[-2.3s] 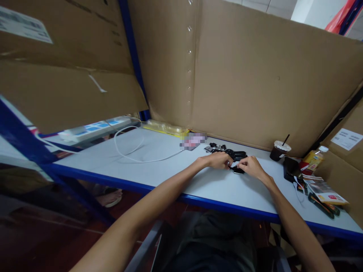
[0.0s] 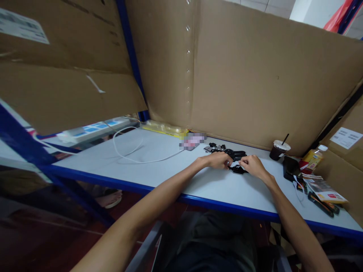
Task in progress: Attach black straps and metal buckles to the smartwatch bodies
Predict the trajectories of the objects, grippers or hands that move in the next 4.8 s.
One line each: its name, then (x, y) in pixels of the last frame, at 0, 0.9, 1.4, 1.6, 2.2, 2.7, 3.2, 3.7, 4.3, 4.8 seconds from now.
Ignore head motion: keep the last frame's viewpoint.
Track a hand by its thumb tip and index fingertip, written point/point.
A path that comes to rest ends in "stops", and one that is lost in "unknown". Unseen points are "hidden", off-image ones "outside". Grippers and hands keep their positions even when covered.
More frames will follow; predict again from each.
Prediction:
left hand: (226, 169)/(227, 169) (227, 169)/(234, 166) (227, 168)/(230, 168) (227, 168)/(229, 168) (227, 168)/(230, 168) (227, 168)/(229, 169) (228, 168)/(231, 168) (228, 169)/(231, 168) (227, 150)/(225, 153) (219, 147)/(218, 151)
right hand: (241, 162)/(241, 167) (246, 173)/(238, 167) (245, 172)/(241, 168) (246, 172)/(241, 169) (238, 165)/(238, 165) (237, 164)/(239, 167) (238, 164)/(237, 165) (238, 164)/(238, 164) (250, 153)/(250, 158) (237, 163)/(238, 164)

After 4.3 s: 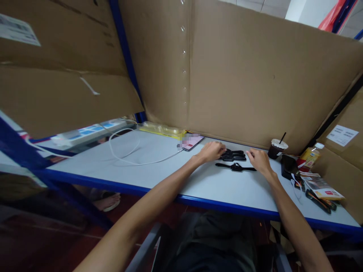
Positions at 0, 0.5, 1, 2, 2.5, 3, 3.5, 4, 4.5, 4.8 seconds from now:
black watch body with straps: (236, 168) (234, 168) (239, 170) (257, 162) (257, 158) stops
black watch body with straps: (234, 159) (234, 159) (234, 159) (234, 159) (225, 157) (226, 163) (225, 169) stops
dark square plate: hidden hidden hidden hidden hidden hidden (205, 153) (215, 157) (222, 165) (224, 167)
left hand: (224, 150)/(223, 153) (217, 147)/(216, 151) (210, 143)/(208, 147) (206, 148)/(212, 146) (204, 149)/(209, 148) (206, 152)/(211, 147) (204, 150)/(209, 150) (216, 157)/(220, 158) (224, 166)/(227, 167) (214, 148)/(216, 150)
right hand: (248, 152)/(248, 157) (235, 163)/(236, 163) (241, 179)/(238, 170) (252, 154)/(251, 153) (239, 161)/(236, 159) (240, 170)/(240, 167) (237, 173)/(238, 172) (235, 172)/(237, 171) stops

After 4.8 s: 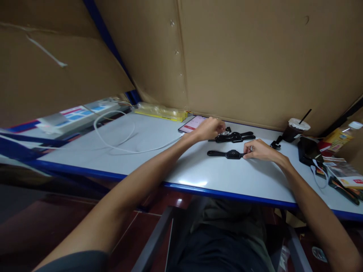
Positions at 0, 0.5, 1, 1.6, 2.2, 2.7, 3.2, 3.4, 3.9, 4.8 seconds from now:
silver square metal buckle: hidden (217, 133) (219, 135) (235, 146) (241, 144) (241, 146) (239, 149) stops
left hand: (221, 132)/(223, 133) (211, 142)/(212, 136) (219, 133)/(217, 134) (234, 145)/(232, 144) (220, 156)/(220, 158) (225, 159)/(222, 156) (227, 159)/(223, 157) (226, 159)/(221, 157) stops
right hand: (244, 158)/(246, 156) (244, 157)/(246, 157) (245, 158)/(246, 157) (238, 146)/(241, 147) (241, 142)/(243, 142) (240, 144)/(243, 145) stops

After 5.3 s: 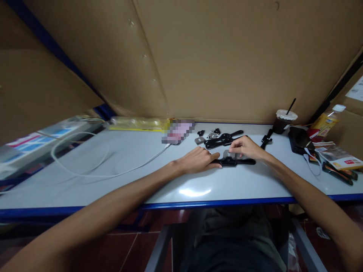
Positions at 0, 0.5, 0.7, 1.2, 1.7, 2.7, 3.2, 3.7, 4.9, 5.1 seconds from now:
small metal screw: hidden hidden hidden hidden hidden hidden hidden (206, 133) (235, 138) (234, 139)
right hand: (229, 151)/(230, 153) (229, 157)/(232, 158) (229, 156)/(231, 157) (232, 156)/(232, 157) (230, 156)/(230, 157) (234, 145)/(235, 148) (218, 135)/(216, 136) (208, 138)/(207, 136) (237, 141)/(237, 139) (237, 144)/(235, 141)

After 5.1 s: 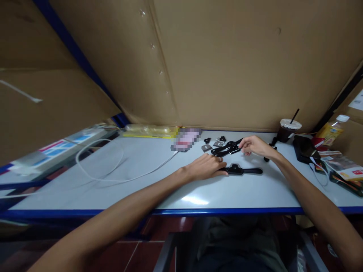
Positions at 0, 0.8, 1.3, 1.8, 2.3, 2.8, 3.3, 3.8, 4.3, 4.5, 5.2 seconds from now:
small metal screw: (239, 147) (233, 163) (233, 163) (233, 163) (234, 164) (235, 165) (234, 165) (234, 165) (234, 165) (234, 165) hidden
right hand: (242, 152)/(240, 149) (236, 162)/(230, 165) (235, 164)/(231, 170) (237, 161)/(230, 163) (235, 161)/(228, 163) (239, 166)/(234, 167) (234, 165)/(241, 170) (235, 166)/(239, 167) (233, 160)/(240, 167) (236, 163)/(234, 165) (231, 160)/(236, 168)

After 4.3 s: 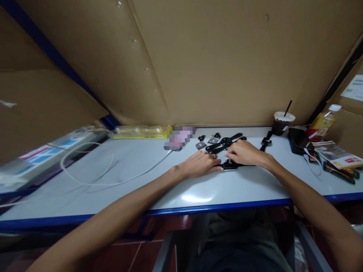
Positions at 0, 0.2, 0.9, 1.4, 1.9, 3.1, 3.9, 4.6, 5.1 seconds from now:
right hand: (227, 156)/(234, 162) (231, 158)/(229, 161) (225, 156)/(231, 164) (225, 155)/(231, 162) (234, 157)/(232, 161) (232, 162)/(234, 168) (232, 159)/(224, 165) (236, 154)/(229, 158) (241, 158)/(243, 164)

